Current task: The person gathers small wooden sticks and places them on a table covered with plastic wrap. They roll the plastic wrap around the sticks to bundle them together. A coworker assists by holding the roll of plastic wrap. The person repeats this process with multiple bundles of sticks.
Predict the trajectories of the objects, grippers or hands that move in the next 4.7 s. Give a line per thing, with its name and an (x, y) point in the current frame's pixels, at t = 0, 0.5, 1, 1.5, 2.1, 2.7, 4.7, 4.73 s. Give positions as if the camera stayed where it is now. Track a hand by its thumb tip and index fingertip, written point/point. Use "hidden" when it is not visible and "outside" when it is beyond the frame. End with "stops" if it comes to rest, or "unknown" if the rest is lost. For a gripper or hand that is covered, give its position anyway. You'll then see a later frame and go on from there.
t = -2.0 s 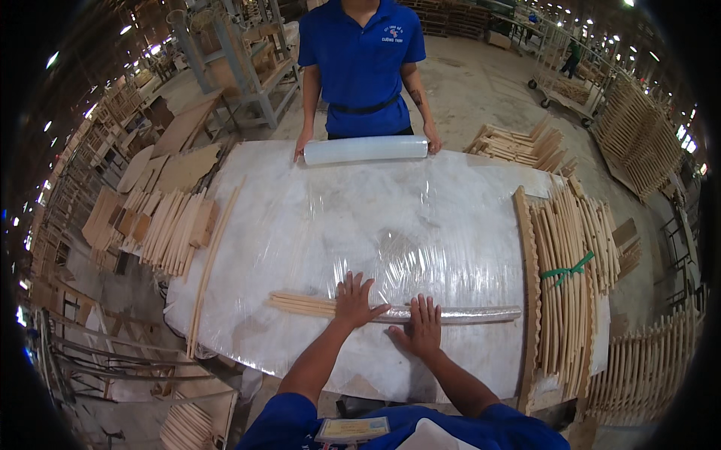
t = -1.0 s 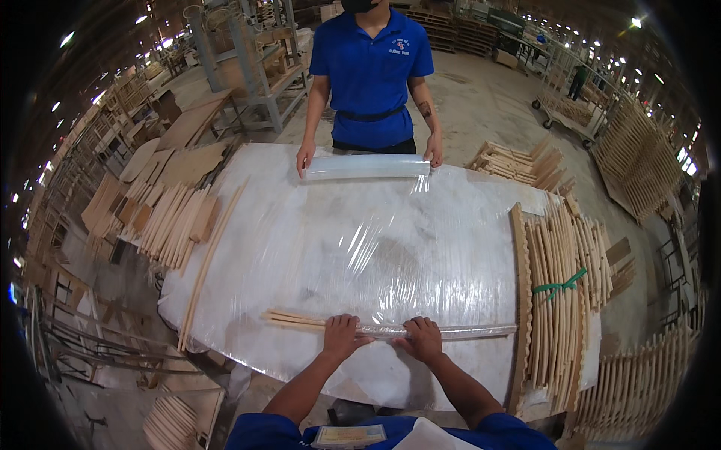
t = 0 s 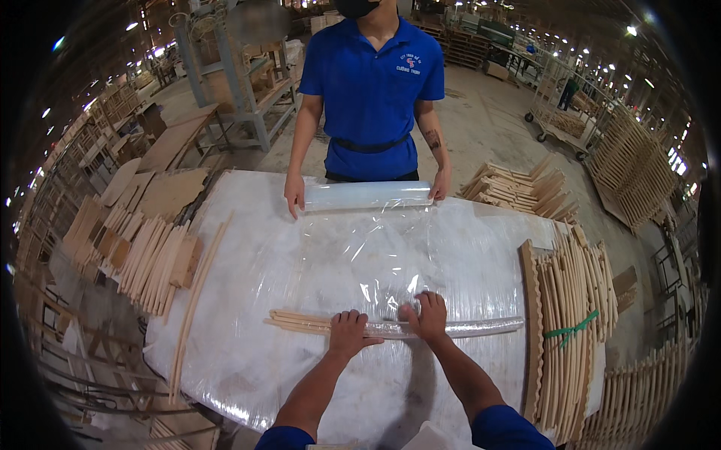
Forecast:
bundle of wooden sticks in plastic wrap: (395, 330) (400, 384) (395, 362) (392, 335) (391, 370) (390, 326) (391, 395) (394, 394)
left hand: (384, 342)/(364, 318) (380, 393)/(359, 369) (369, 331)/(349, 316) (396, 345)/(375, 323) (382, 377)/(359, 345) (391, 340)/(370, 303) (367, 402)/(346, 381) (367, 404)/(346, 383)
right hand: (404, 310)/(420, 295) (406, 394)/(428, 377) (388, 363)/(408, 332) (411, 306)/(420, 293) (392, 389)/(405, 362) (413, 297)/(424, 282) (390, 396)/(408, 380) (391, 399)/(408, 382)

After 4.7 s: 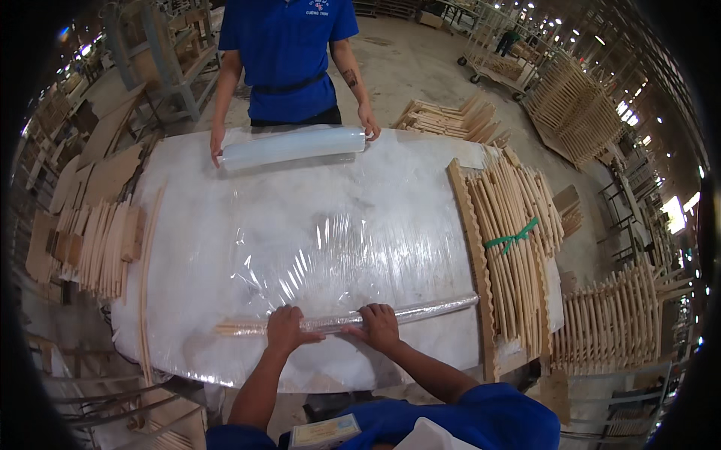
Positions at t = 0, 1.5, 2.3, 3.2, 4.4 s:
bundle of wooden sticks in plastic wrap: (347, 322) (344, 309) (329, 247) (345, 305) (343, 308)
left hand: (323, 336)/(299, 317) (320, 312)/(299, 296) (310, 232)/(288, 209) (317, 292)/(294, 277) (330, 321)/(304, 299)
right hand: (345, 327)/(358, 307) (343, 333)/(355, 303) (334, 255)/(346, 232) (341, 323)/(353, 292) (348, 318)/(364, 295)

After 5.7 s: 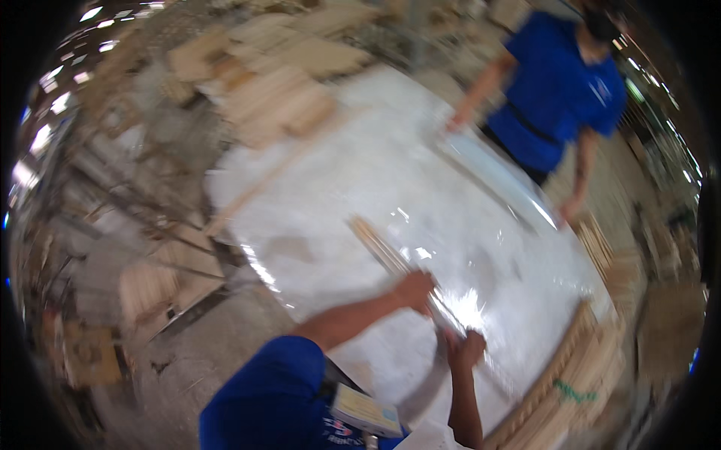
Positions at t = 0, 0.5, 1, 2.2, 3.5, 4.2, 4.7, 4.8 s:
bundle of wooden sticks in plastic wrap: (437, 306) (439, 290) (476, 277) (461, 308) (465, 294) (476, 288) (445, 324) (448, 318)
left hand: (428, 317)/(431, 290) (447, 306)/(451, 276) (462, 270)/(457, 242) (465, 278)/(462, 255) (461, 278)/(455, 265) (457, 288)/(456, 255) (445, 304)/(442, 270) (455, 290)/(449, 269)
right hand: (447, 331)/(466, 332) (459, 318)/(484, 310) (495, 283)/(511, 283) (458, 318)/(490, 310) (485, 293)/(511, 288) (477, 301)/(501, 300) (442, 342)/(470, 331) (440, 336)/(470, 326)

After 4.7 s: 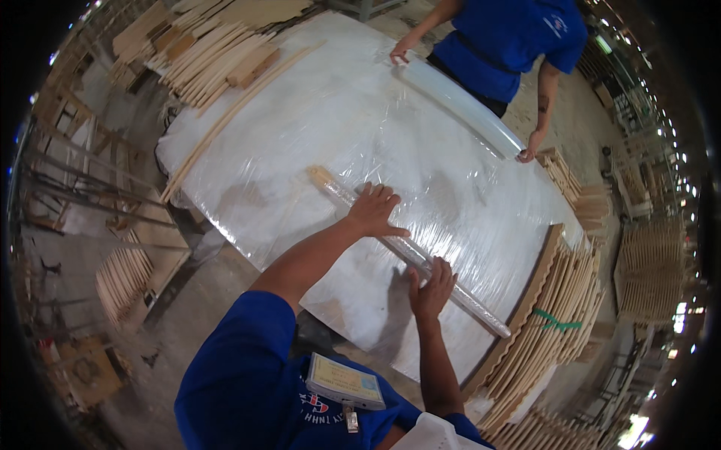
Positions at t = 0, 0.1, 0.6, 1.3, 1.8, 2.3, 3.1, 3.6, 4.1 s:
bundle of wooden sticks in plastic wrap: (410, 251) (412, 244) (432, 214) (405, 272) (429, 228) (432, 228) (436, 228) (433, 215) (408, 243)
left hand: (406, 230)/(397, 195) (414, 215)/(405, 194) (422, 219)/(419, 188) (383, 265)/(375, 229) (413, 216)/(407, 190) (411, 225)/(407, 193) (415, 221)/(416, 189) (420, 223)/(415, 187) (412, 224)/(399, 202)
right hand: (410, 271)/(438, 256) (407, 265)/(436, 250) (472, 199)/(486, 196) (401, 281)/(426, 273) (447, 218)/(474, 212) (430, 237)/(453, 236) (462, 205)/(485, 201) (437, 235)/(465, 231) (406, 271)/(443, 258)

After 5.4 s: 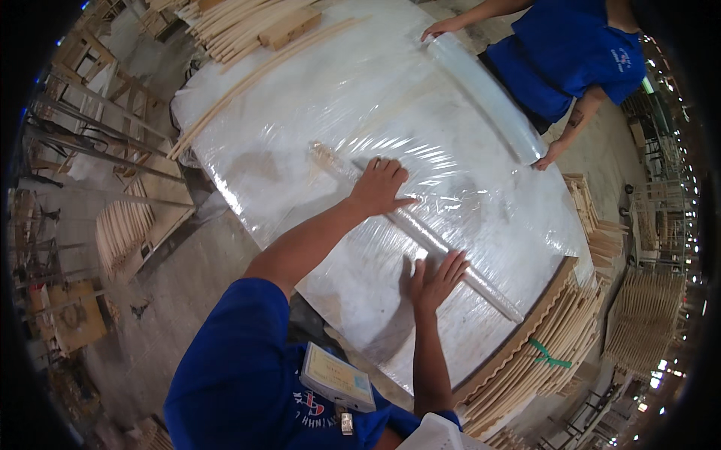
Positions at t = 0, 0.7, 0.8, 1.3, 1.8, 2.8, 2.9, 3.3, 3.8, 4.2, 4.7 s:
bundle of wooden sticks in plastic wrap: (419, 231) (460, 183) (456, 189) (420, 221) (452, 179) (412, 196) (405, 199) (418, 191) (398, 198) (390, 189) (383, 216)
left hand: (415, 196)/(403, 176) (443, 181)/(439, 152) (427, 180)/(425, 152) (376, 175)/(374, 156) (424, 176)/(435, 147) (422, 196)/(418, 163) (373, 144)/(350, 137) (365, 100)/(367, 108) (358, 153)/(365, 149) (342, 138)/(349, 138) (291, 174)/(296, 174)
right hand: (418, 259)/(458, 250) (466, 205)/(495, 210) (457, 204)/(487, 209) (397, 233)/(439, 219) (474, 149)/(496, 147) (421, 219)/(448, 215) (417, 227)/(444, 223) (433, 231)/(460, 226) (356, 152)/(358, 143) (379, 143)/(387, 148) (536, 144)/(529, 149)

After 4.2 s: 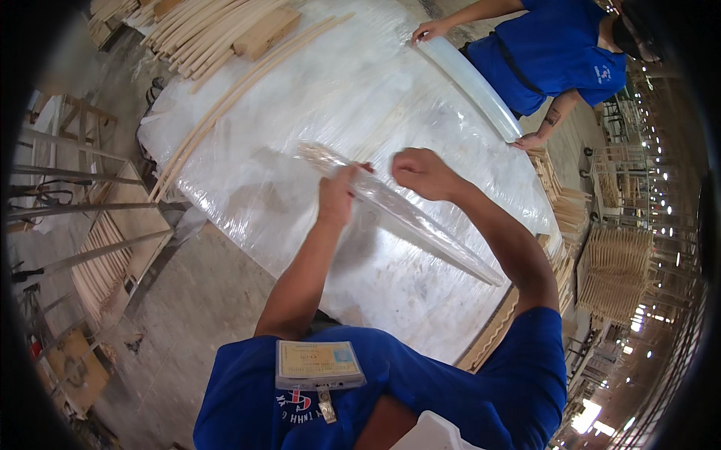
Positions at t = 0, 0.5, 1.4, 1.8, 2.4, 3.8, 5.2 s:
bundle of wooden sticks in plastic wrap: (400, 211) (387, 230) (186, 400) (314, 425) outside hidden hidden
left hand: (349, 165)/(352, 162) (294, 202)/(295, 197) (109, 419)/(87, 404) unknown
right hand: (395, 177)/(400, 178) (530, 173)/(525, 179) (247, 417)/(215, 395) (338, 428)/(326, 414) outside (332, 382)/(333, 374) (382, 354)/(384, 352)

